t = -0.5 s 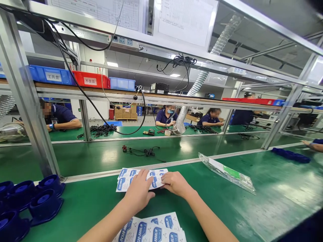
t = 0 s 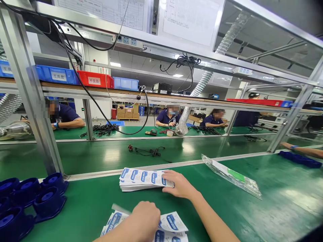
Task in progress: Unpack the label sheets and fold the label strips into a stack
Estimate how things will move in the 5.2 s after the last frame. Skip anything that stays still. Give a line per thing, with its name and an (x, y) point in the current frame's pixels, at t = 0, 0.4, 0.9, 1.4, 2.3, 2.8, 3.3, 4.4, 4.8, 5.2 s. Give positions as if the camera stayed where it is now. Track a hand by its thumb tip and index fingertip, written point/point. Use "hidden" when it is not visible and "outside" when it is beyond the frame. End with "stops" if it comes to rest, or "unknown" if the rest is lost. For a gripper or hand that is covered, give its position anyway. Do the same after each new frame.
white and blue label strip: (149, 218) (151, 228) hidden hidden hidden hidden hidden hidden hidden hidden
white and blue label strip: (146, 177) (145, 176) (143, 226) (145, 232) (145, 232) hidden hidden hidden hidden hidden
white and blue label strip: hidden hidden (145, 177) (145, 176) (144, 177) (146, 203) (149, 233) hidden hidden hidden
white and blue label strip: hidden hidden hidden hidden hidden (146, 176) (145, 177) (149, 228) hidden hidden
white and blue label strip: hidden hidden hidden hidden hidden hidden hidden (147, 186) (142, 226) (144, 231)
white and blue label strip: hidden hidden hidden hidden hidden hidden hidden hidden (145, 177) (142, 187)
left hand: (150, 230)/(152, 227) (152, 196)/(155, 180) outside/(166, 221) outside/(170, 199) (152, 210)/(155, 190) (153, 209)/(153, 214) (153, 206)/(154, 193) (147, 194)/(148, 200) outside/(169, 226) (159, 221)/(162, 183)
right hand: (164, 187)/(160, 179) (162, 183)/(160, 187) (162, 189)/(159, 183) (162, 183)/(161, 186) (163, 185)/(162, 188) (170, 183)/(162, 183) unknown

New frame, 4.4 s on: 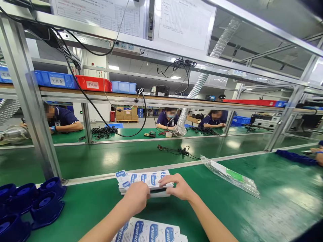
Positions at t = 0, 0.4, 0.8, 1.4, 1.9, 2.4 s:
white and blue label strip: (146, 189) (142, 230) (143, 235) hidden hidden hidden
white and blue label strip: hidden (144, 180) (141, 190) (144, 234) (149, 234) hidden
white and blue label strip: hidden hidden hidden (143, 180) (143, 182) (146, 230)
left hand: (147, 197)/(148, 203) outside/(169, 229) (159, 224)/(161, 185) outside/(152, 231) (150, 197)/(150, 184) outside/(166, 227)

